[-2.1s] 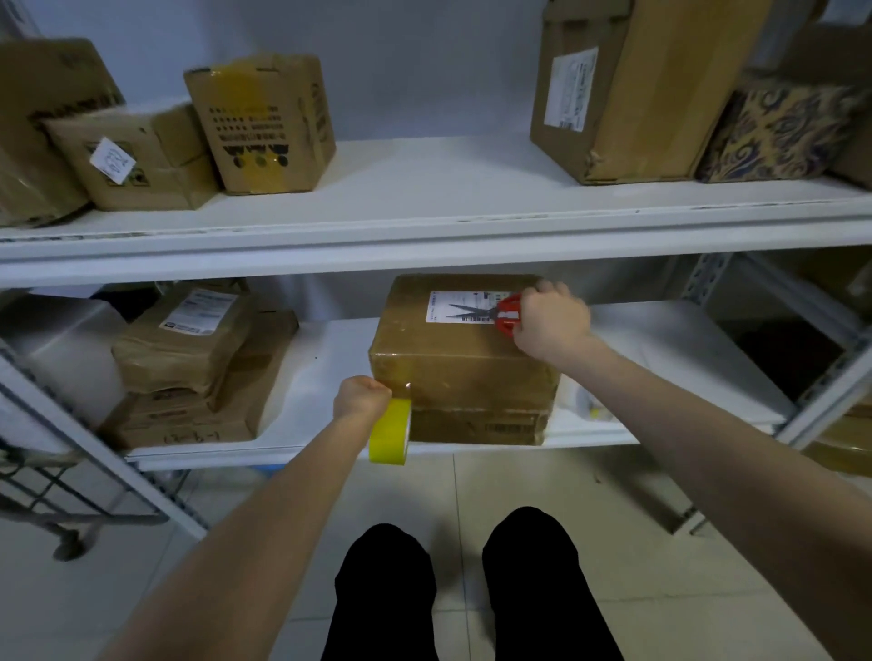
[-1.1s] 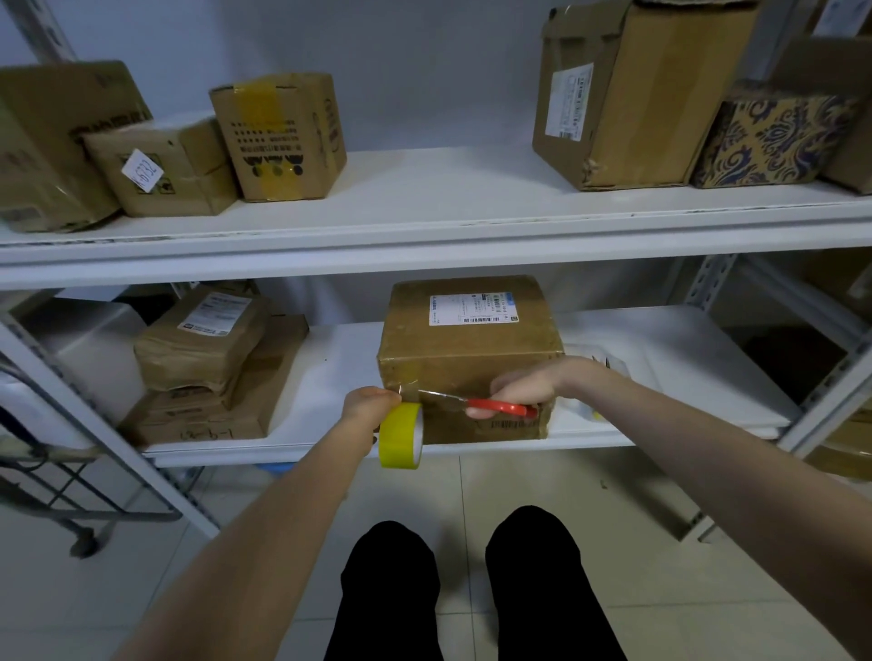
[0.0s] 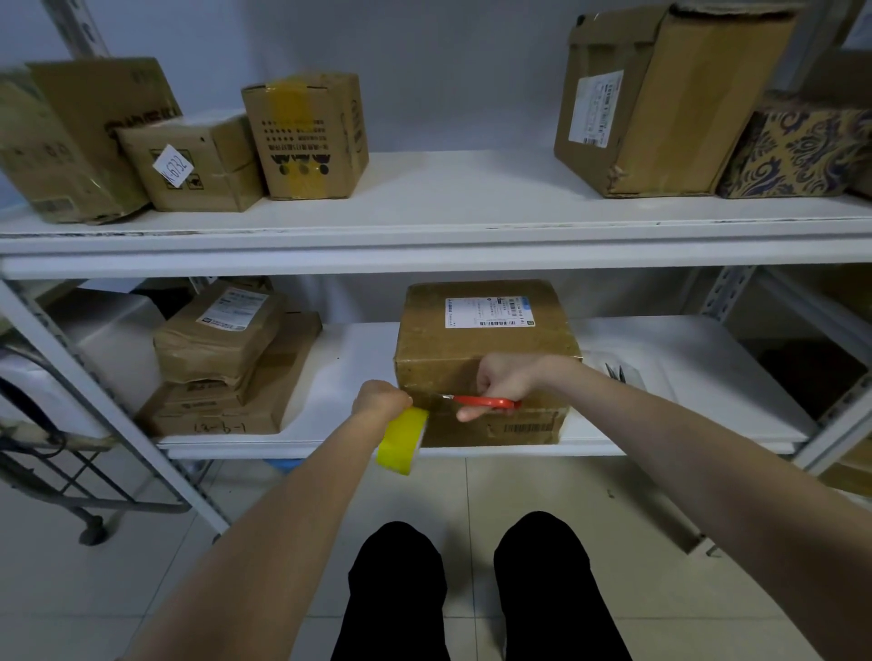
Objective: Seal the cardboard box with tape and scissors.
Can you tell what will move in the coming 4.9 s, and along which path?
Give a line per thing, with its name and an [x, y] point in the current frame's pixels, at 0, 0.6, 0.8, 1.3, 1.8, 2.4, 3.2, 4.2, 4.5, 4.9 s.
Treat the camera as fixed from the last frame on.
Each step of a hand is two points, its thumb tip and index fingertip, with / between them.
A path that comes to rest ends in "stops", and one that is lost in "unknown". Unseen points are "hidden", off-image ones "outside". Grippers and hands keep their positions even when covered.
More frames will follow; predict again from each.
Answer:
yellow tape roll: [402, 440] [395, 456] [387, 446] [384, 451] [411, 431] [476, 400] [431, 266] [377, 208] [364, 250] [359, 274]
red-handled scissors: [477, 401] [503, 322] [486, 316] [504, 325] [504, 325] [546, 337] [541, 179] [532, 199] stops
left hand: [410, 394]/[398, 398] [406, 404]/[394, 416] [391, 401]/[386, 411] [389, 406]/[389, 409] [417, 388]/[421, 391] [493, 360]/[502, 360] [447, 210]/[451, 210] [404, 206]/[365, 196] [383, 208]/[340, 226] [378, 242]/[329, 263]
right hand: [453, 412]/[492, 411] [484, 325]/[511, 314] [489, 318]/[499, 293] [411, 387]/[398, 349] [456, 320]/[460, 290] [505, 353]/[539, 320] [508, 202]/[547, 189] [389, 167]/[401, 185] [392, 188]/[406, 192] [387, 202]/[407, 176]

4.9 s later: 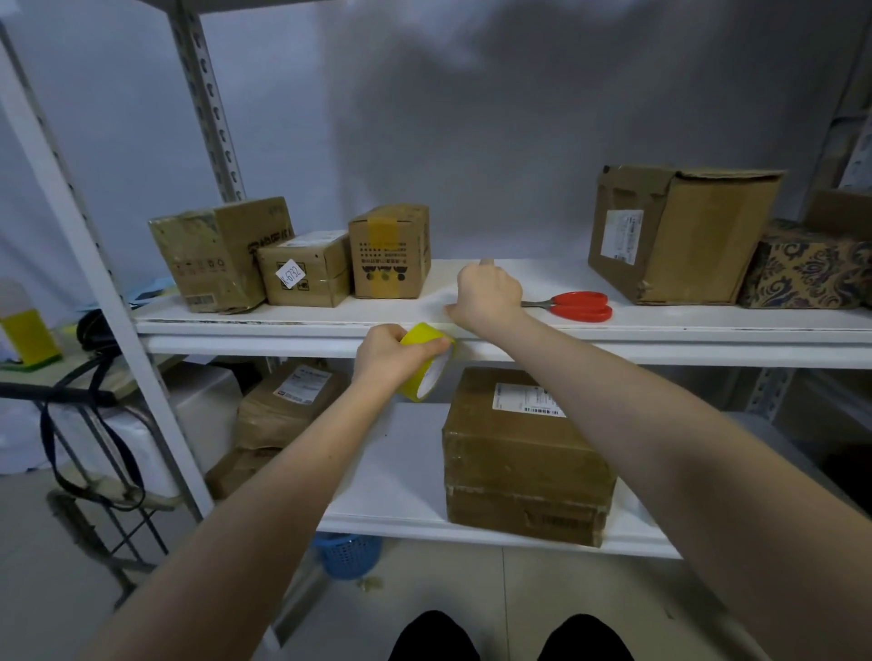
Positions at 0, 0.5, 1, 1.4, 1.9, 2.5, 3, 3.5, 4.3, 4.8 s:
brown cardboard box with white labels (1314): [526, 458] [526, 458] [527, 449] [514, 453] [508, 457] [531, 457] [551, 486] [546, 481] [546, 482] [548, 463]
yellow tape roll: [425, 361] [440, 348] [432, 367] stops
left hand: [446, 337]/[409, 352] [455, 350]/[416, 322] [559, 466]/[556, 422] [513, 474]/[481, 419] [525, 524]/[500, 483] [505, 443]/[469, 429] [502, 409]/[481, 408] [490, 418]/[467, 402] [503, 433]/[480, 412] [481, 432]/[466, 416]
right hand: [451, 304]/[467, 284] [491, 325]/[469, 318] [611, 422]/[601, 401] [605, 445]/[581, 446] [593, 475]/[599, 456] [608, 437]/[598, 429] [609, 424]/[603, 407] [605, 420]/[597, 406] [532, 486]/[526, 417] [554, 452]/[536, 406]

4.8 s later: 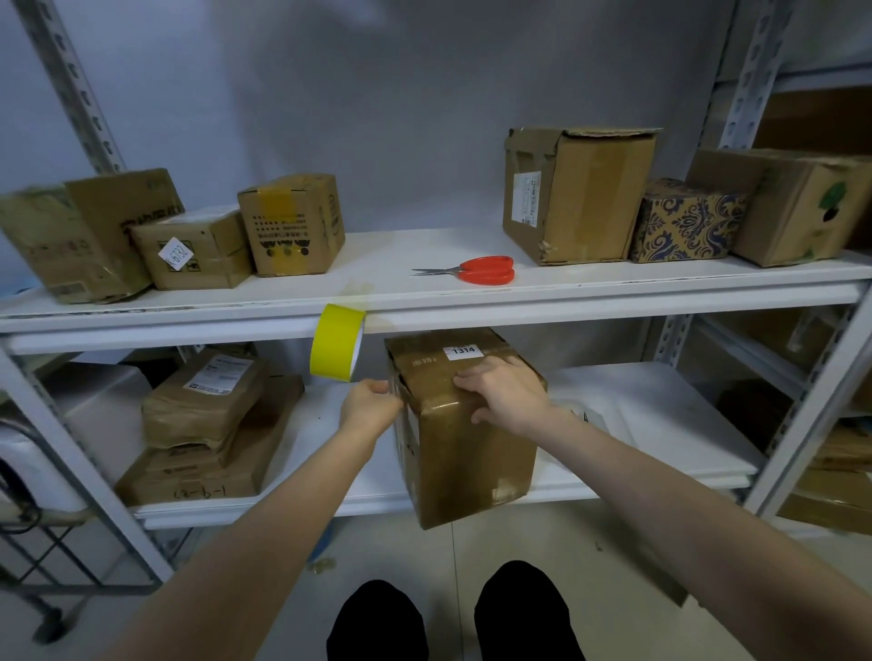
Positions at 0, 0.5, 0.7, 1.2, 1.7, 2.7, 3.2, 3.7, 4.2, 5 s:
yellow tape roll: [338, 342] [338, 342] [338, 342] [338, 342] [333, 323] [342, 318] [352, 334] [397, 443] [406, 456] [404, 415]
left hand: [398, 402]/[384, 388] [341, 407]/[344, 408] [296, 376]/[280, 371] [344, 302]/[322, 302] [336, 280]/[338, 295] [352, 270]/[350, 278] [353, 266]/[360, 274] [426, 394]/[416, 400] [431, 411]/[424, 416] [435, 379]/[409, 381]
right hand: [469, 414]/[451, 371] [463, 400]/[445, 388] [437, 383]/[422, 384] [384, 278]/[376, 270] [382, 291]/[369, 287] [378, 293]/[381, 281] [384, 281]/[377, 282] [452, 393]/[456, 406] [462, 399]/[468, 410] [463, 358]/[471, 372]

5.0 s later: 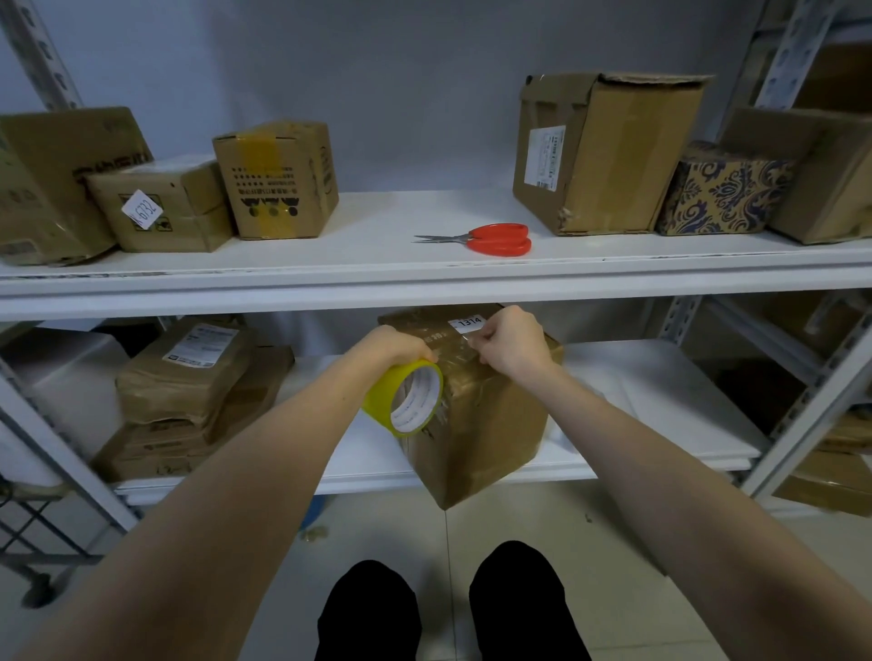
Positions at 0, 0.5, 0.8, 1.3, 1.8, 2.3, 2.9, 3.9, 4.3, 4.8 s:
yellow tape roll: [405, 397] [405, 405] [405, 410] [406, 410] [397, 411] [407, 420] [405, 461] [420, 457] stops
left hand: [439, 359]/[409, 360] [441, 367]/[421, 368] [443, 372]/[423, 369] [443, 373]/[423, 365] [415, 355]/[402, 375] [415, 383]/[392, 393] [436, 416]/[407, 412] [445, 423]/[439, 414] [447, 423]/[440, 413] [438, 417]/[438, 412]
right hand: [469, 336]/[477, 352] [473, 338]/[501, 324] [493, 347]/[469, 350] [459, 349]/[464, 330] [441, 397]/[461, 375] [454, 419]/[475, 381] [441, 359]/[473, 368] [438, 394]/[457, 359] [493, 247]/[483, 219] [480, 246]/[525, 250]

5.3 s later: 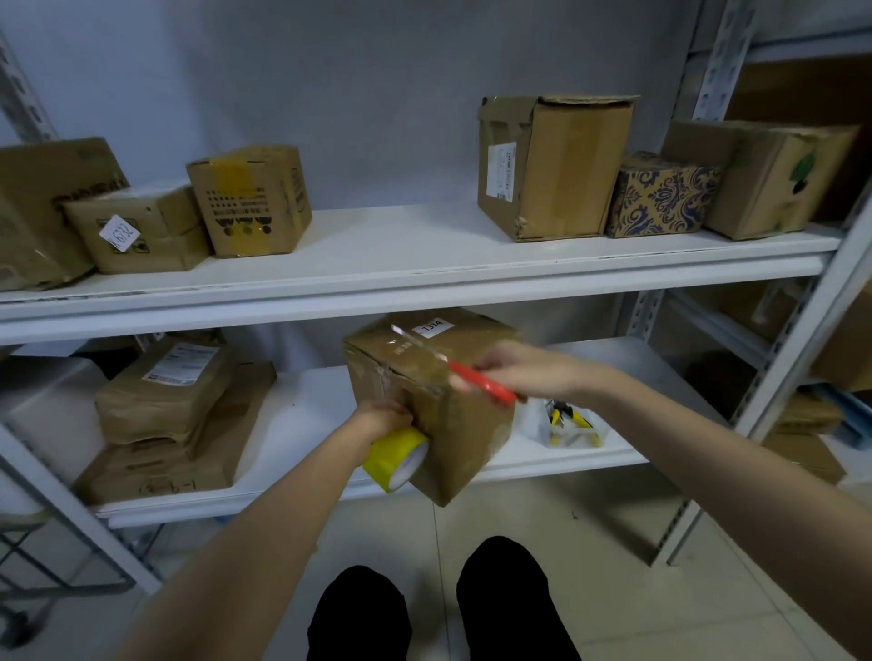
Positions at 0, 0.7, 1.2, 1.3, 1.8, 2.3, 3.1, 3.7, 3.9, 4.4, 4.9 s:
brown cardboard box with white labels (1314): [436, 399] [436, 399] [436, 399] [436, 399] [436, 399] [436, 399] [436, 399] [436, 399] [431, 401] [419, 417] [414, 420]
yellow tape roll: [396, 458] [394, 456] [394, 459] [394, 459] [374, 455] [379, 456] [367, 450] [366, 456] [371, 461] [343, 452] [354, 452]
red-handled scissors: [463, 371] [468, 449] [458, 447] [459, 447] [474, 452] [444, 250] stops
left hand: [412, 425]/[413, 421] [411, 421]/[412, 419] [411, 423]/[411, 421] [412, 423]/[411, 421] [400, 416]/[394, 414] [400, 418]/[401, 413] [394, 424]/[396, 424] [387, 417]/[388, 417] [395, 420]/[398, 421] [360, 400]/[363, 401] [377, 400]/[380, 400]
right hand: [443, 381]/[477, 396] [443, 438]/[476, 476] [437, 444]/[473, 471] [438, 448]/[474, 465] [443, 451]/[489, 474] [436, 257]/[466, 244] [417, 418]/[413, 367] [443, 349]/[452, 344] [489, 351]/[504, 339] [460, 378]/[477, 394] [444, 376]/[427, 377]

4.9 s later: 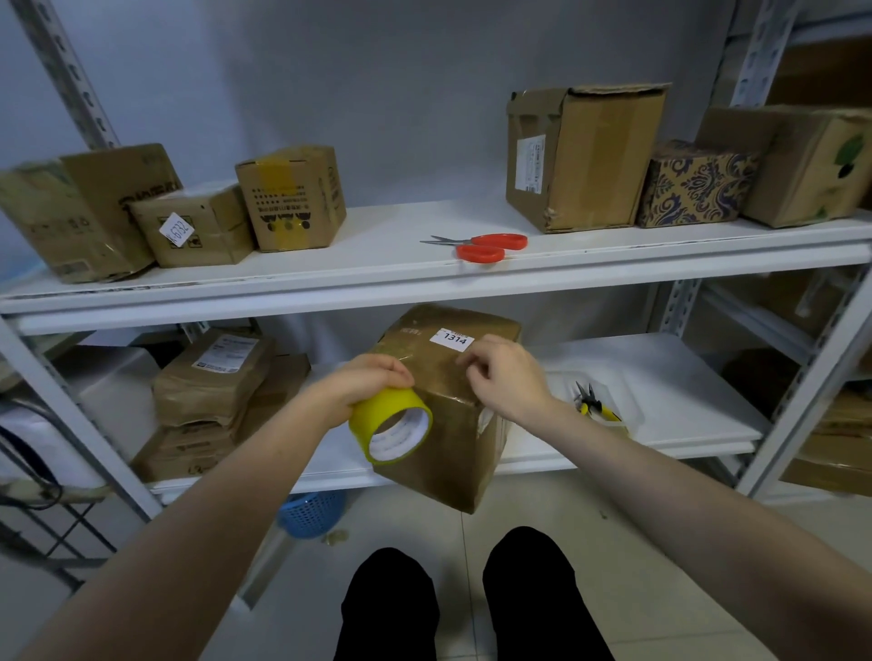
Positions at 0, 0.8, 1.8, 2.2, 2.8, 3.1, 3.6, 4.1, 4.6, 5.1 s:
brown cardboard box with white labels (1314): [444, 405] [439, 410] [437, 400] [435, 400] [437, 400] [429, 390] [419, 378] stops
yellow tape roll: [391, 425] [413, 396] [418, 460] [453, 449] [453, 449] [453, 449] [400, 409] [398, 435] [399, 425] [400, 437]
left hand: [408, 386]/[412, 385] [440, 375]/[434, 362] [447, 411]/[434, 415] [448, 404]/[437, 404] [463, 395]/[469, 381] [449, 378]/[456, 365] [417, 391]/[407, 397] [418, 402]/[402, 402] [418, 404]/[412, 402] [430, 404]/[419, 421]
right hand: [473, 363]/[457, 364] [443, 362]/[450, 378] [469, 352]/[484, 357] [474, 360]/[506, 325] [482, 370]/[469, 346] [474, 374]/[466, 352] [430, 370]/[440, 351] [421, 369]/[443, 355] [411, 379]/[442, 345] [413, 381]/[442, 351]

